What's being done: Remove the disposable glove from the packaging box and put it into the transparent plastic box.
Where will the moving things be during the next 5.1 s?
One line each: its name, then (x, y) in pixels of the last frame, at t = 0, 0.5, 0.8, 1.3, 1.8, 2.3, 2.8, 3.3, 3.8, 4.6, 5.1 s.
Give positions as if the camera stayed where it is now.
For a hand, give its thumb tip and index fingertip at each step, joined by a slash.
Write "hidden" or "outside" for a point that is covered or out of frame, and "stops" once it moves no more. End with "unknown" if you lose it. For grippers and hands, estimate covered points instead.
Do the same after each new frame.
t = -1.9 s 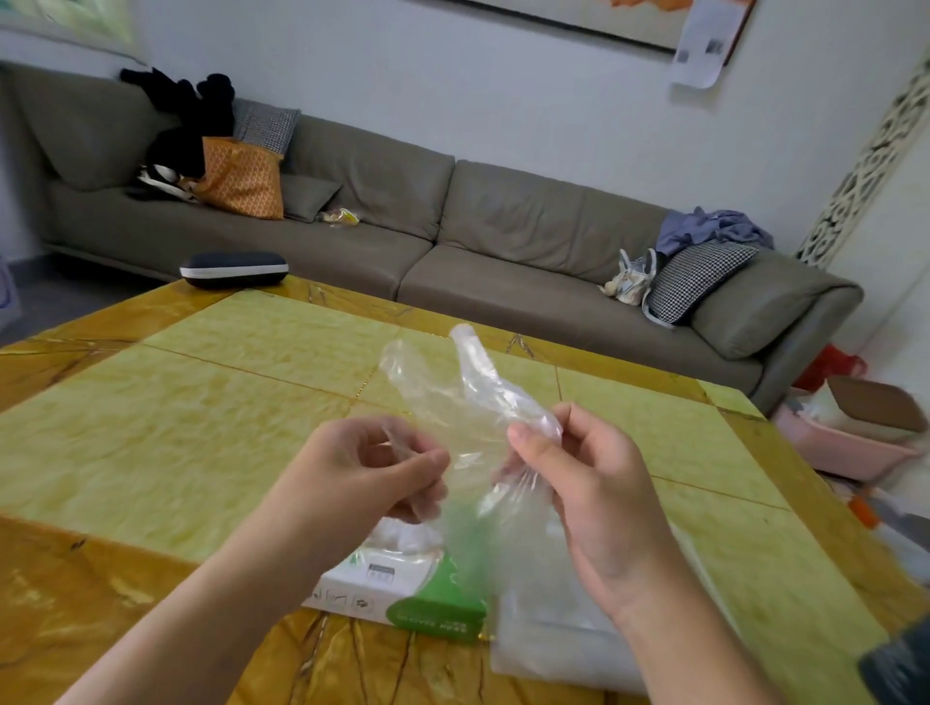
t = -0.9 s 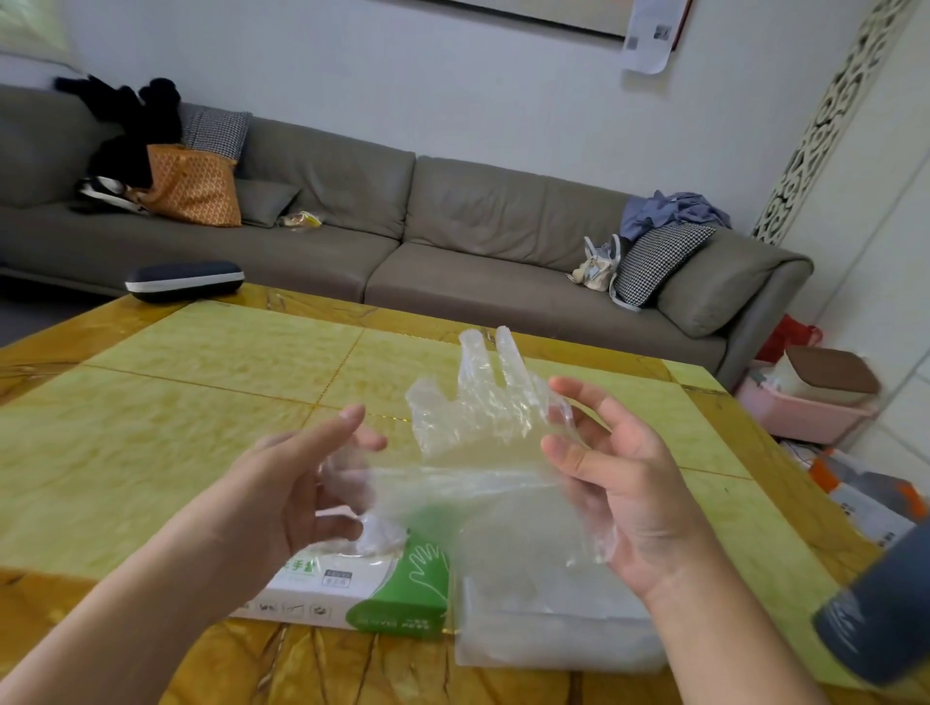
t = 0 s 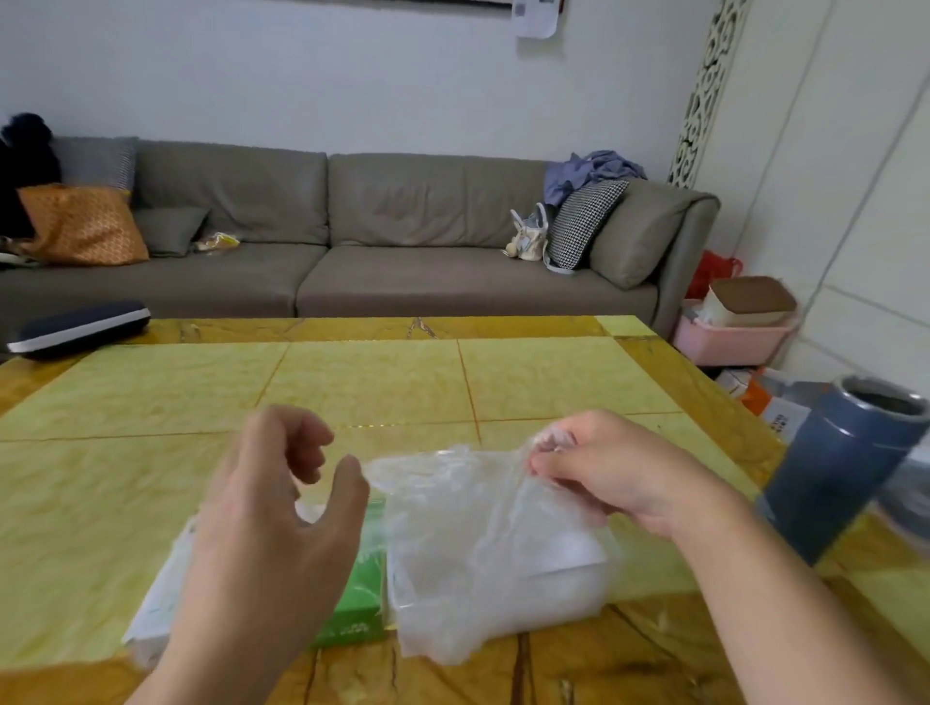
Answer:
clear disposable glove: (472, 531) (524, 531) (523, 531) (528, 541) (501, 565) (497, 568) (496, 564) (491, 562) hidden hidden hidden
clear disposable glove: (266, 536) (266, 536) (266, 536) (266, 536) (266, 536) (266, 536) (266, 536) (266, 536) (266, 536) (228, 507) (217, 455)
left hand: (359, 461)/(339, 443) (528, 533)/(502, 517) (515, 569)/(495, 520) (486, 571)/(494, 547) (499, 568)/(496, 551) (452, 569)/(468, 567) (454, 553)/(465, 560) (443, 550)/(453, 557) (281, 487)/(267, 450) (192, 459)/(204, 485) (215, 429)/(214, 435)
right hand: (539, 465)/(530, 479) (564, 480)/(561, 489) (585, 484)/(575, 486) (583, 485)/(566, 485) (509, 542)/(515, 546) (508, 598)/(510, 546) (518, 571)/(518, 504) (522, 548)/(518, 559) (445, 478)/(426, 490) (262, 579)/(310, 541) (347, 533)/(307, 490)

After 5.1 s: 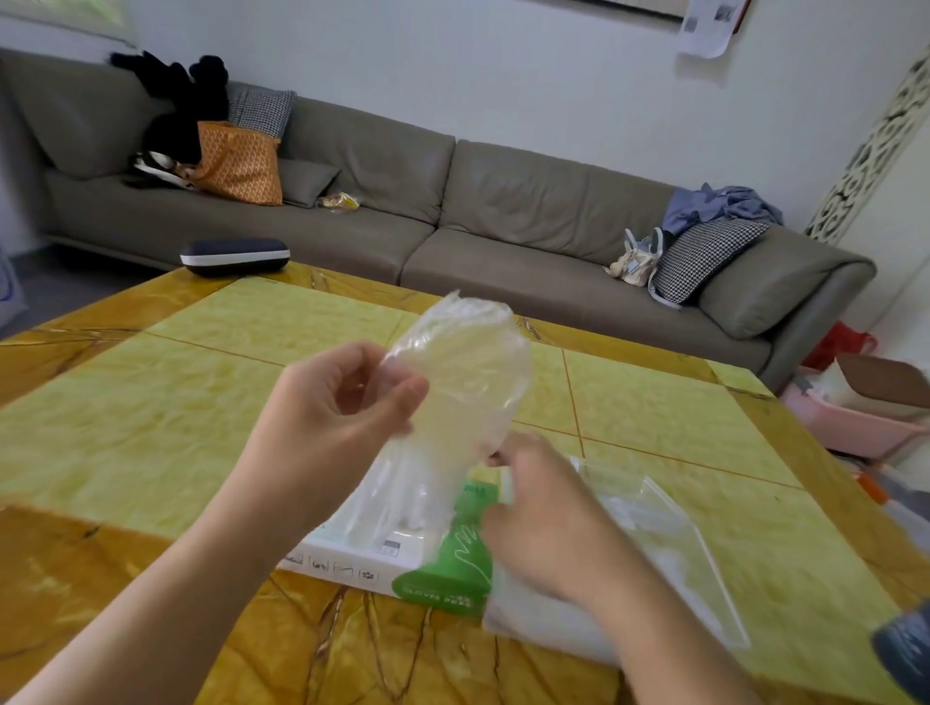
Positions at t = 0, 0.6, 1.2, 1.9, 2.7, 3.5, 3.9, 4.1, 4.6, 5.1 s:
clear disposable glove: (443, 414) (479, 464) (501, 486) (591, 515) (645, 584) (601, 587) (606, 585) (591, 591) (596, 603) hidden
left hand: (424, 387)/(417, 392) (467, 418)/(447, 443) (480, 433)/(458, 451) (540, 421)/(532, 379) (605, 625)/(603, 560) (572, 605)/(588, 565) (583, 577)/(590, 544) (547, 587)/(558, 557) (548, 558)/(577, 536) (425, 504)/(398, 447)
right hand: (491, 516)/(455, 462) (531, 433)/(528, 462) (546, 455)/(556, 462) (654, 445)/(661, 453) (717, 569)/(712, 556) (627, 574)/(623, 587) (602, 615)/(604, 597) (611, 621)/(619, 610) (632, 607)/(648, 602) (514, 523)/(473, 493)

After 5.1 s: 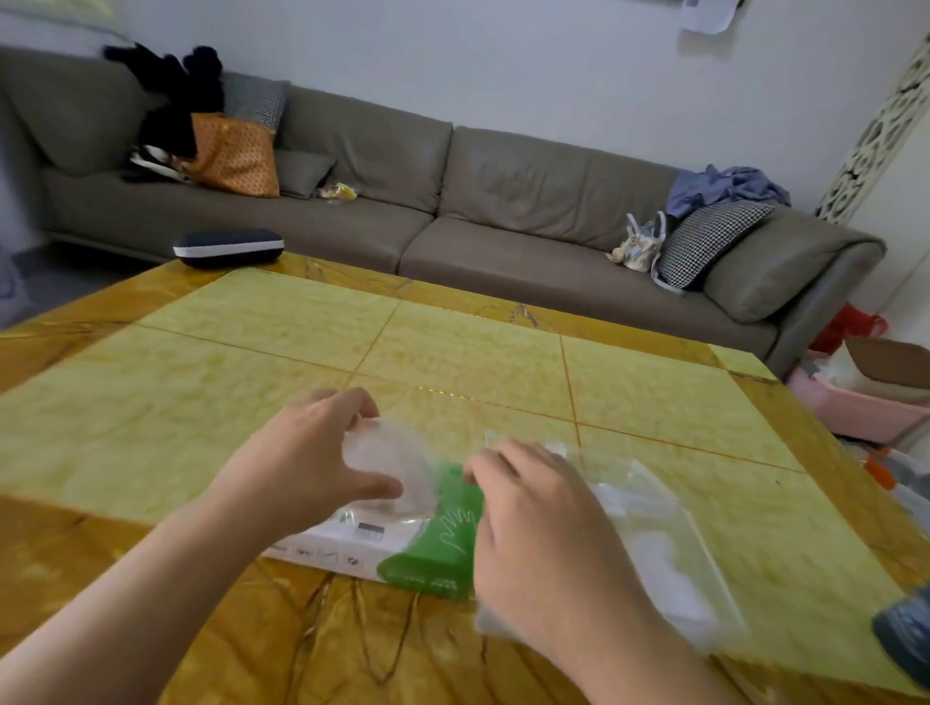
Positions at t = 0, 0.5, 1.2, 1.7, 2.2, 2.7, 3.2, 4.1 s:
clear disposable glove: (389, 465) (380, 451) (424, 413) (487, 501) (494, 449) (537, 439) (588, 496) (640, 565)
left hand: (409, 489)/(381, 433) (361, 392)/(352, 420) (398, 356)/(407, 376) (461, 432)/(456, 456) (357, 345)/(413, 381) (506, 463)/(482, 484) (501, 482)/(496, 478) (635, 533)/(607, 548)
right hand: (496, 506)/(456, 477) (409, 576)/(384, 516) (560, 421)/(539, 425) (539, 422)/(530, 429) (581, 421)/(568, 431) (612, 420)/(599, 425) (659, 462)/(660, 476) (675, 531)/(670, 540)

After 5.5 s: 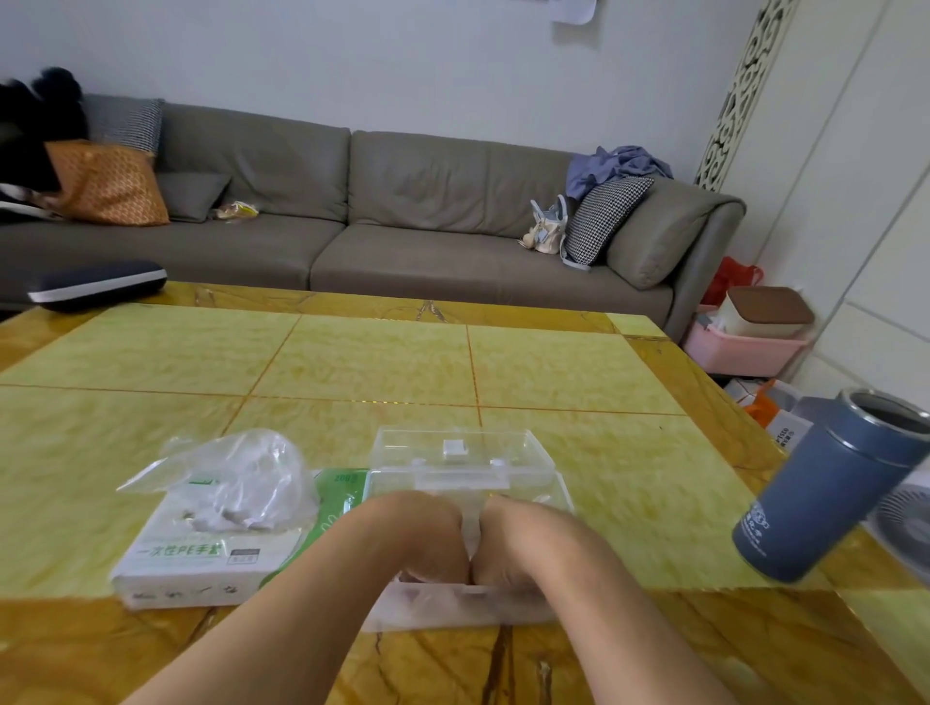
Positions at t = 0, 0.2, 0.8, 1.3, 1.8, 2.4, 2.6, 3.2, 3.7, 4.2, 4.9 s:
clear disposable glove: (471, 545) (474, 544) (483, 574) hidden hidden hidden hidden hidden hidden hidden hidden
clear disposable glove: (247, 477) (247, 477) (247, 477) (247, 477) (275, 482) (250, 367) (292, 419) (399, 514) (404, 498) (428, 493) (497, 534)
left hand: (459, 568)/(439, 558) (461, 570)/(445, 543) (445, 552)/(454, 563) (443, 546)/(463, 564) (261, 453)/(255, 439) (173, 350)/(189, 367) (235, 393)/(237, 404) (322, 468)/(321, 479) (312, 428)/(303, 442) (356, 394)/(310, 352) (479, 577)/(476, 561)
right hand: (494, 571)/(497, 571) (492, 566)/(503, 541) (487, 556)/(498, 538) (496, 524)/(504, 535) (293, 539)/(256, 521) (306, 528)/(261, 525) (360, 404)/(353, 421) (417, 419)/(432, 400) (436, 446)/(449, 430) (501, 448)/(524, 445) (557, 506)/(552, 513)

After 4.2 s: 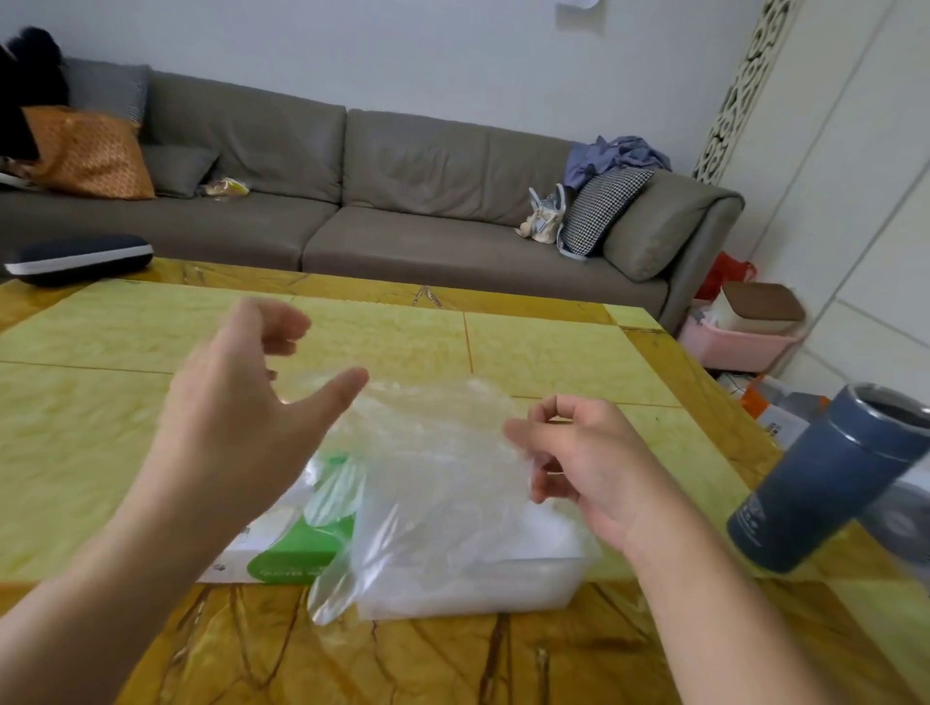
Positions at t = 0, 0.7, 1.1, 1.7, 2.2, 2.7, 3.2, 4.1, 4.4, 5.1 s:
clear disposable glove: (429, 480) (501, 522) (506, 526) (497, 537) (476, 539) (473, 544) hidden hidden hidden hidden
clear disposable glove: hidden (264, 451) (264, 451) (264, 451) (264, 451) (264, 451) (264, 451) (298, 428) (322, 430) (369, 504)
left hand: (361, 376)/(312, 331) (479, 564)/(476, 549) (477, 508)/(492, 490) (460, 564)/(478, 528) (468, 564)/(479, 539) (442, 549)/(430, 541) (398, 458)/(420, 451) (271, 403)/(275, 396) (308, 421)/(296, 356) (334, 409)/(372, 448)
right hand: (506, 435)/(529, 432) (559, 495)/(554, 501) (565, 506)/(558, 499) (560, 482)/(546, 473) (475, 530)/(482, 535) (492, 557)/(485, 556) (496, 514)/(484, 512) (315, 473)/(331, 409) (348, 394)/(353, 408) (422, 424)/(437, 427)

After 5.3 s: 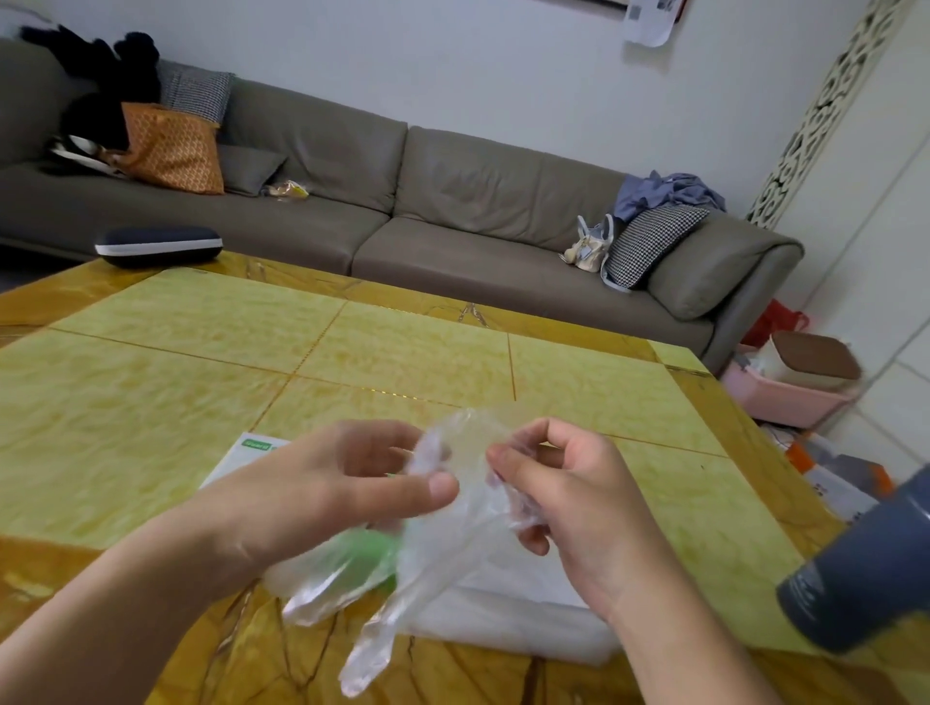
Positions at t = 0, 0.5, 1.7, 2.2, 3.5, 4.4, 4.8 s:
clear disposable glove: (443, 531) (466, 510) (557, 571) (517, 577) (489, 573) hidden hidden
clear disposable glove: hidden hidden (297, 486) (297, 486) (297, 486) (313, 452) (330, 362)
left hand: (454, 502)/(456, 459) (411, 435)/(422, 458) (525, 612)/(521, 561) (505, 597)/(511, 577) (454, 493)/(481, 492) (276, 385)/(286, 399) (238, 315)/(267, 333)
right hand: (492, 453)/(509, 465) (527, 450)/(554, 468) (592, 511)/(621, 509) (528, 567)/(524, 576) (545, 551)/(524, 563) (335, 571)/(290, 519) (343, 560)/(298, 517)

